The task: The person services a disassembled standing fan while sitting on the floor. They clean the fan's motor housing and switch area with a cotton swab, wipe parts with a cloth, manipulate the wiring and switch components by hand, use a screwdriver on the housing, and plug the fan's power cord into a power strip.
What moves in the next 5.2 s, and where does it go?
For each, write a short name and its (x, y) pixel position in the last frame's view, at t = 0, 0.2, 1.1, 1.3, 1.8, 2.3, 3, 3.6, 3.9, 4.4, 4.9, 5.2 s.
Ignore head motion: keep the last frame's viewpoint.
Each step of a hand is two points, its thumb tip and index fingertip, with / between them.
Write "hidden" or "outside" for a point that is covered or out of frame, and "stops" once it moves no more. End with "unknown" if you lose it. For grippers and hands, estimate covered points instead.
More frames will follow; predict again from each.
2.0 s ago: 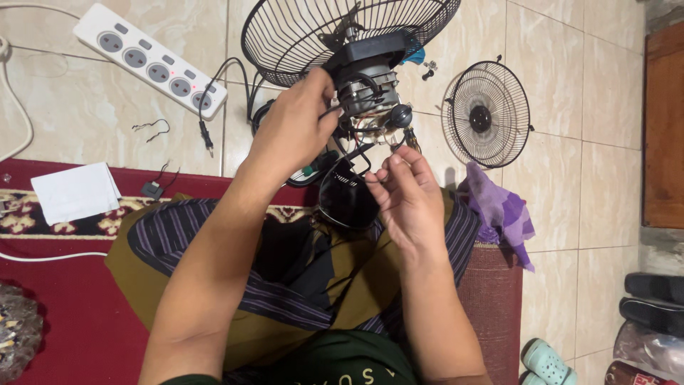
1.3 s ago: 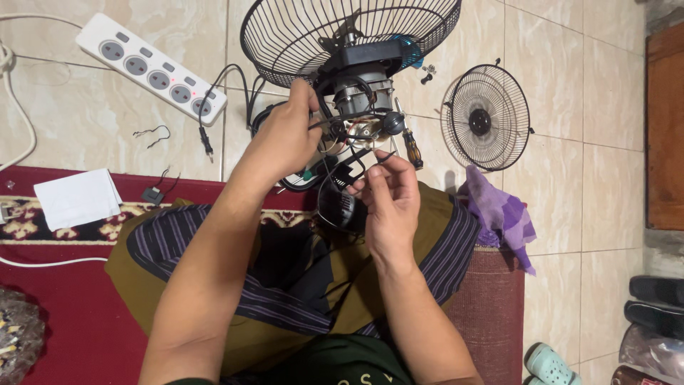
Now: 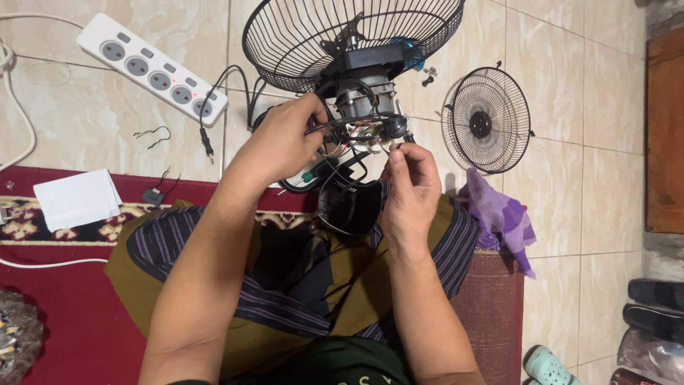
black disassembled fan: (363, 68) (363, 68) (356, 65) (347, 59) (349, 61) (358, 60) (362, 51) (364, 51) (368, 40) stops
small black wire insulation sleeve: hidden hidden hidden hidden hidden (391, 90) (386, 89) (386, 87) (388, 75) (399, 71) (391, 77) (393, 77)
left hand: (317, 135)/(317, 123) (322, 134)/(318, 121) (318, 86)/(320, 92) (307, 77)/(312, 83) (313, 86)/(314, 93) (327, 103)/(325, 101) (379, 97)/(377, 86) (377, 91)/(375, 84) (377, 81)/(375, 73) (383, 80)/(385, 73) (380, 82)/(380, 77) (381, 83)/(381, 77)
right hand: (395, 154)/(397, 149) (400, 152)/(397, 149) (419, 130)/(426, 114) (414, 126)/(420, 110) (403, 119)/(403, 109) (386, 109)/(390, 95) (393, 98)/(395, 84) (399, 96)/(395, 88) (399, 80)/(396, 77) (415, 76)/(413, 66) (403, 86)/(404, 75) (403, 86)/(405, 82)

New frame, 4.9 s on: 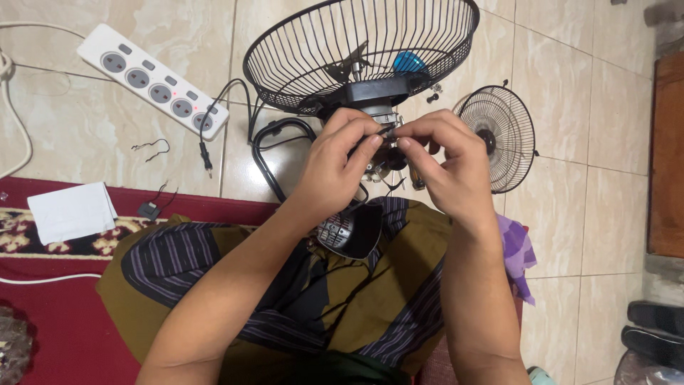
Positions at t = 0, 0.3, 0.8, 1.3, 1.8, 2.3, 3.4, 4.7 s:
small black wire insulation sleeve: (389, 134) (391, 132) (460, 128) (444, 151) (441, 172) (431, 194) (418, 191) hidden
left hand: (377, 138)/(377, 132) (378, 139)/(378, 131) (382, 140)/(380, 134) (381, 146)/(381, 136) (415, 182)/(411, 158) (421, 201)/(420, 187) (409, 189)/(408, 183) (384, 149)/(390, 137)
right hand: (402, 143)/(402, 133) (402, 142)/(403, 138) (471, 130)/(474, 129) (451, 153)/(449, 148) (451, 176)/(455, 170) (434, 197)/(441, 191) (425, 196)/(427, 190) (404, 174)/(403, 174)

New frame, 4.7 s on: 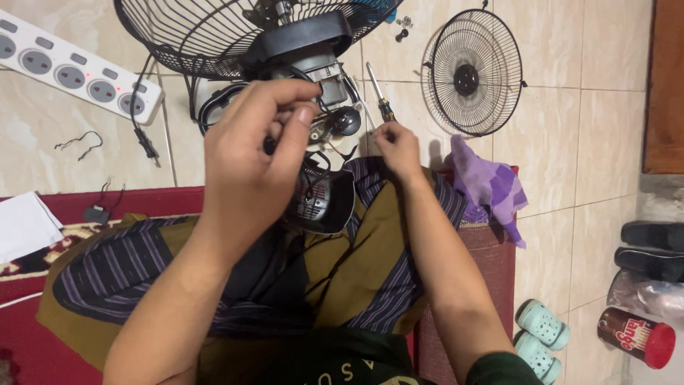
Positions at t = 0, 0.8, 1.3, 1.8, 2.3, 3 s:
left hand: (308, 109)/(311, 91) (300, 114)/(303, 86) (322, 127)/(321, 114) (305, 122)/(304, 109) (287, 104)/(283, 97) (285, 154)/(271, 123)
right hand: (372, 129)/(372, 129) (382, 120)/(381, 121) (394, 136)/(398, 126) (389, 125)/(387, 111) (399, 127)/(398, 121) (325, 164)/(310, 146)

